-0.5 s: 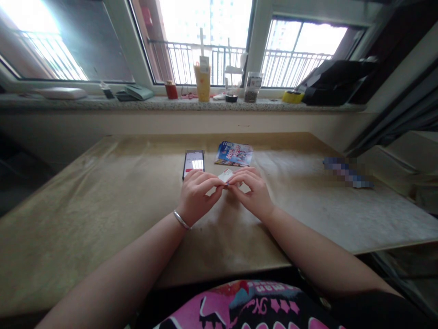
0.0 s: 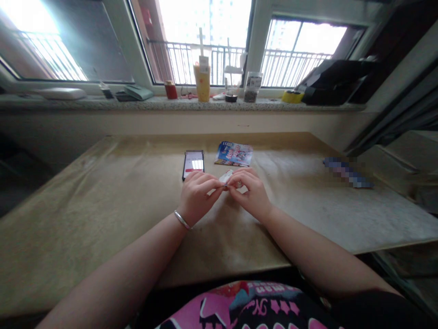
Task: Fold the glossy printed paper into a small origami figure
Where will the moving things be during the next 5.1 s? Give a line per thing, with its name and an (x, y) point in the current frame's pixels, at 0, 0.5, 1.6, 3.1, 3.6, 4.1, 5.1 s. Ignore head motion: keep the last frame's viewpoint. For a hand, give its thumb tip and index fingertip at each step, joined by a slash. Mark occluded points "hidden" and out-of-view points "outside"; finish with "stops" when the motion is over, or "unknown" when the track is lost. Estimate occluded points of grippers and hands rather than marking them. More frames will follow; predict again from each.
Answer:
left hand: (224, 187)/(222, 189) (224, 187)/(222, 189) (223, 188)/(220, 193) (224, 189)/(220, 194) (222, 187)/(219, 192) (222, 186)/(219, 188) (214, 180)/(217, 176)

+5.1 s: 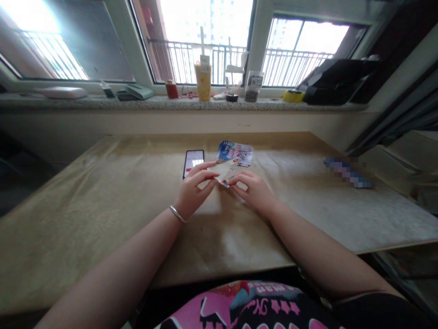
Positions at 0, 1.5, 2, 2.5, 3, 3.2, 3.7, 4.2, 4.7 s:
folded glossy printed paper: (226, 174) (224, 183) (222, 182) stops
left hand: (214, 179)/(217, 176) (223, 196)/(220, 196) (225, 202)/(227, 203) (223, 202)/(224, 205) (224, 203)/(229, 204) (224, 204)/(231, 201) (225, 204)/(231, 200) stops
right hand: (233, 186)/(230, 186) (236, 192)/(236, 193) (235, 193)/(231, 193) (233, 190)/(231, 191) (236, 195)/(232, 195) (239, 192)/(236, 193) (236, 187)/(233, 188) (238, 180)/(236, 182) (234, 180)/(234, 179)

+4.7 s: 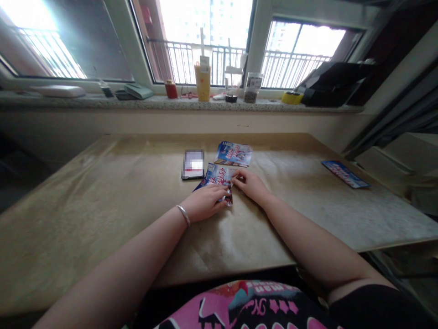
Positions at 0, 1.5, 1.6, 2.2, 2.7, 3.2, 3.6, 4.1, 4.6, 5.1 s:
left hand: (227, 203)/(231, 198) (226, 208)/(230, 201) (226, 208)/(229, 202) (223, 207)/(223, 172) (225, 206)/(226, 171) (226, 204)/(225, 167) (225, 198)/(220, 162) (223, 193)/(219, 162) (221, 188)/(218, 163) (221, 186)/(220, 173)
right hand: (233, 180)/(233, 179) (231, 188)/(234, 183) (231, 188)/(233, 183) (228, 193)/(231, 191) (228, 192)/(229, 190) (230, 185)/(229, 184) (234, 181)/(234, 180) (231, 184)/(230, 182) (231, 180)/(233, 180) (231, 184)/(231, 181)

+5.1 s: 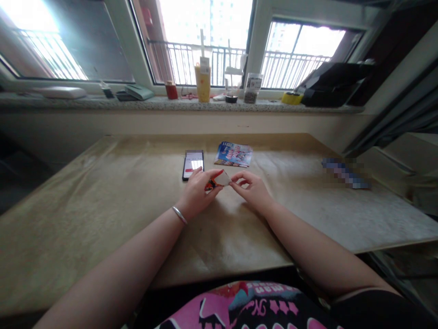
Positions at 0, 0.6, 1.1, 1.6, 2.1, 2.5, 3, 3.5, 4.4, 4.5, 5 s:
left hand: (221, 187)/(220, 173) (221, 188)/(224, 186) (222, 184)/(220, 184) (222, 185)/(221, 184) (221, 185)/(219, 188) (221, 184)/(217, 187) (221, 186)/(220, 187) (222, 186)/(221, 187) (223, 188)/(221, 191) stops
right hand: (231, 185)/(231, 182) (230, 185)/(229, 186) (231, 184)/(228, 185) (229, 185)/(228, 186) (229, 184)/(228, 185) (230, 185)/(230, 184) (229, 186)/(227, 187) (229, 187)/(227, 189) stops

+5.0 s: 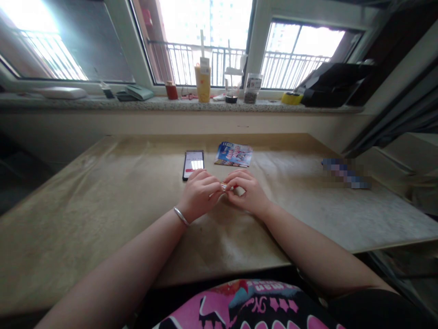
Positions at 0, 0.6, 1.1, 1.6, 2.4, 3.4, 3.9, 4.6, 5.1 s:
left hand: (223, 189)/(221, 194) (220, 187)/(218, 192) (219, 186)/(217, 191) (219, 183)/(216, 184) (212, 182)/(219, 187) (220, 192)/(224, 183) (220, 204)/(225, 194) (223, 202)/(226, 202) (220, 205)/(225, 197)
right hand: (230, 191)/(227, 192) (232, 188)/(230, 189) (232, 186)/(230, 188) (235, 182)/(232, 184) (231, 185)/(229, 182) (235, 184)/(230, 183) (238, 189)/(232, 190) (234, 188)/(230, 189) (233, 184)/(232, 182)

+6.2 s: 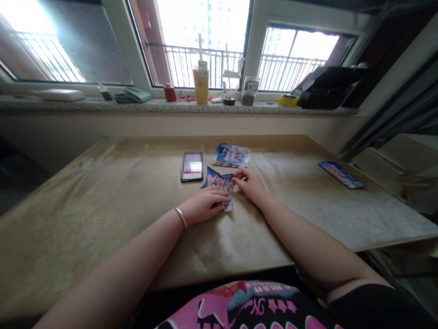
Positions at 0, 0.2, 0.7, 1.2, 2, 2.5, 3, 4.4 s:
left hand: (224, 207)/(231, 202) (223, 206)/(231, 202) (222, 205)/(230, 201) (220, 206)/(227, 201) (224, 213)/(222, 173) (224, 213)/(222, 173) (224, 210)/(219, 175) (224, 206)/(217, 171)
right hand: (234, 179)/(234, 178) (232, 181)/(232, 177) (229, 186)/(230, 172) (229, 186)/(231, 171) (228, 188)/(229, 175) (229, 188)/(226, 189) (233, 195)/(225, 190) (230, 191)/(226, 192)

